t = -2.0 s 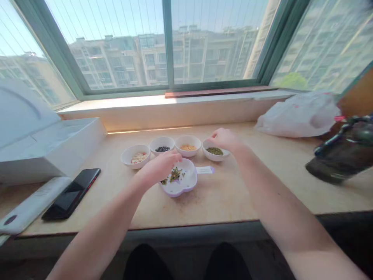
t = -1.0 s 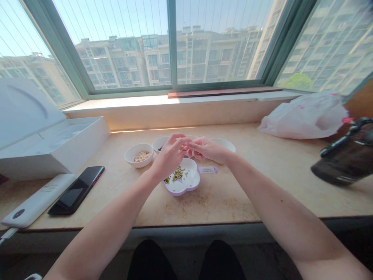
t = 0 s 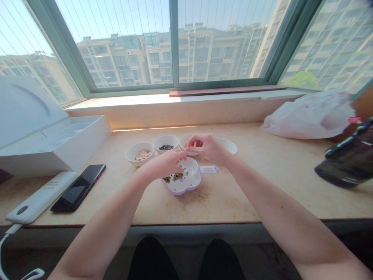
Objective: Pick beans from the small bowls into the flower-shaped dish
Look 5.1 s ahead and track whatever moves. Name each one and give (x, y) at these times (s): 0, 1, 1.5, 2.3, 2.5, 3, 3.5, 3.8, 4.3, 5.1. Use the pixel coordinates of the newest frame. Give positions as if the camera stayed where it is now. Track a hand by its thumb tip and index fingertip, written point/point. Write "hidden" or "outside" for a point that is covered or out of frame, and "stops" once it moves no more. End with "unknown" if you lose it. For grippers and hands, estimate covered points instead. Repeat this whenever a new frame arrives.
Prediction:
pinch of green mung beans: (187, 149) (213, 138) hidden hidden hidden hidden hidden hidden hidden hidden
pinch of green mung beans: hidden hidden (187, 149) (180, 142) (181, 144) (182, 146) (194, 138) (209, 134) hidden hidden
left hand: (180, 170)/(185, 165) (181, 170)/(184, 173) (188, 154)/(189, 150) (183, 141)/(182, 138) (183, 141)/(181, 139) (187, 144)/(186, 143) (179, 166)/(183, 165) (179, 185)/(190, 174) (183, 177)/(184, 177) (189, 166)/(182, 169)
right hand: (185, 150)/(189, 150) (213, 139)/(216, 141) (217, 139)/(215, 140) (189, 136)/(188, 140) (181, 148)/(182, 144) (181, 147)/(183, 149) (193, 137)/(194, 140) (209, 129)/(208, 131) (218, 136)/(218, 139) (219, 137)/(220, 144)

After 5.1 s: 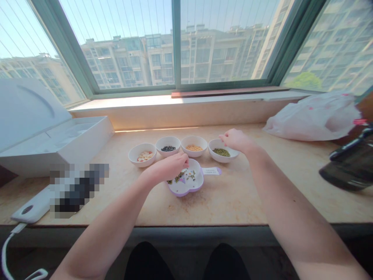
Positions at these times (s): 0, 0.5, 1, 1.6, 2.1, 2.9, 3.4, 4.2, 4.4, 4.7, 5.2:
pinch of green mung beans: (186, 165) (189, 150) (187, 146) (186, 147) (187, 147) (188, 147) (214, 137) hidden hidden hidden hidden
left hand: (191, 167)/(185, 170) (193, 146)/(189, 157) (192, 144)/(187, 151) (191, 145)/(187, 150) (181, 148)/(185, 148) (179, 177)/(183, 177) (182, 174)/(180, 177) (192, 151)/(182, 147) (187, 144)/(177, 142) (186, 144)/(177, 142) (189, 148)/(183, 145)
right hand: (221, 138)/(223, 146) (219, 137)/(221, 144) (191, 144)/(191, 144) (184, 148)/(187, 149) (187, 148)/(188, 148) (188, 146)/(190, 147) (215, 136)/(215, 139) (214, 141)/(217, 144) (207, 137)/(209, 141) (187, 147)/(187, 141) (183, 149)/(185, 149)

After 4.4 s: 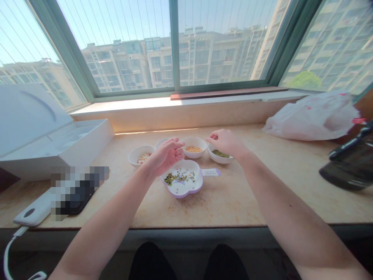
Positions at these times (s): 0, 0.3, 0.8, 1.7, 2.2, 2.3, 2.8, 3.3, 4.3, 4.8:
pinch of green mung beans: (182, 145) (182, 144) (184, 148) (187, 149) (212, 138) (216, 141) hidden hidden hidden hidden
pinch of green mung beans: hidden hidden hidden hidden hidden hidden (191, 176) (180, 144) (184, 150) (189, 144)
left hand: (185, 146)/(175, 144) (184, 146)/(176, 144) (188, 150)/(182, 147) (174, 188)/(177, 188) (175, 191)/(175, 192) (176, 191)/(175, 193) (192, 181)/(188, 181) (184, 142)/(180, 146) (190, 150)/(186, 154) (188, 144)/(190, 146)
right hand: (206, 139)/(208, 143) (186, 149)/(186, 142) (181, 151)/(184, 151) (187, 149)/(190, 149) (214, 139)/(212, 142) (219, 142)/(216, 144) (216, 142)/(214, 143) (205, 138)/(205, 141) (184, 151)/(186, 153) (189, 145)/(189, 145)

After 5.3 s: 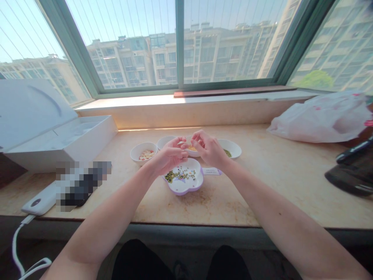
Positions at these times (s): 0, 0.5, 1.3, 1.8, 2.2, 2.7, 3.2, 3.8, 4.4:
pinch of green mung beans: (192, 142) (194, 140) (215, 135) (225, 134) hidden hidden hidden hidden hidden
left hand: (186, 159)/(186, 143) (184, 160)/(184, 142) (176, 149)/(185, 146) (179, 150)/(187, 151) (171, 159)/(176, 161) (180, 169)/(185, 170) unknown
right hand: (191, 142)/(191, 142) (193, 140)/(194, 140) (215, 130)/(214, 133) (224, 133)/(224, 140) (232, 148)/(228, 148) (222, 149)/(220, 149) (222, 144)/(219, 144) (211, 139)/(210, 142) (206, 143)/(204, 145)

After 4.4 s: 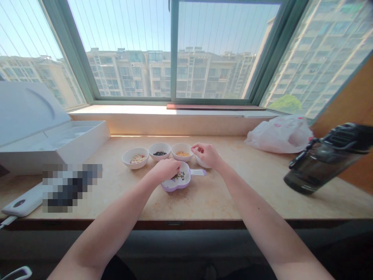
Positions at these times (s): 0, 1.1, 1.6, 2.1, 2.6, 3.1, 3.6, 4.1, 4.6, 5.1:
pinch of green mung beans: hidden (179, 152) (182, 152) (203, 150) hidden hidden hidden hidden hidden hidden
pinch of green mung beans: hidden hidden hidden hidden hidden (181, 165) (177, 151) (181, 154) (194, 147) hidden
left hand: (177, 170)/(177, 173) (184, 152)/(179, 155) (184, 156)/(182, 159) (180, 174)/(180, 177) (181, 175)/(178, 178) (180, 165)/(179, 169) (181, 150)/(177, 153) (187, 156)/(185, 157) (186, 162)/(185, 164) (185, 179)/(185, 178)
right hand: (192, 150)/(190, 151) (181, 156)/(182, 151) (184, 152)/(185, 154) (203, 150)/(202, 152) (199, 151)/(199, 152) (195, 150)/(194, 151) (183, 154)/(183, 152) (182, 156)/(180, 155) (192, 146)/(194, 149) (204, 151)/(201, 151)

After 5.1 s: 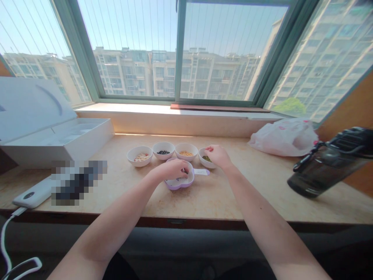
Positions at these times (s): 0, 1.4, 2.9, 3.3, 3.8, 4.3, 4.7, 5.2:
pinch of green mung beans: hidden hidden (184, 151) (187, 154) (202, 147) hidden hidden hidden
right hand: (207, 152)/(205, 152) (199, 150)/(198, 151) (188, 155)/(187, 151) (186, 155)/(186, 156) (202, 146)/(202, 150) (203, 151)/(201, 151) (201, 150)/(200, 150) (197, 151)/(196, 151)

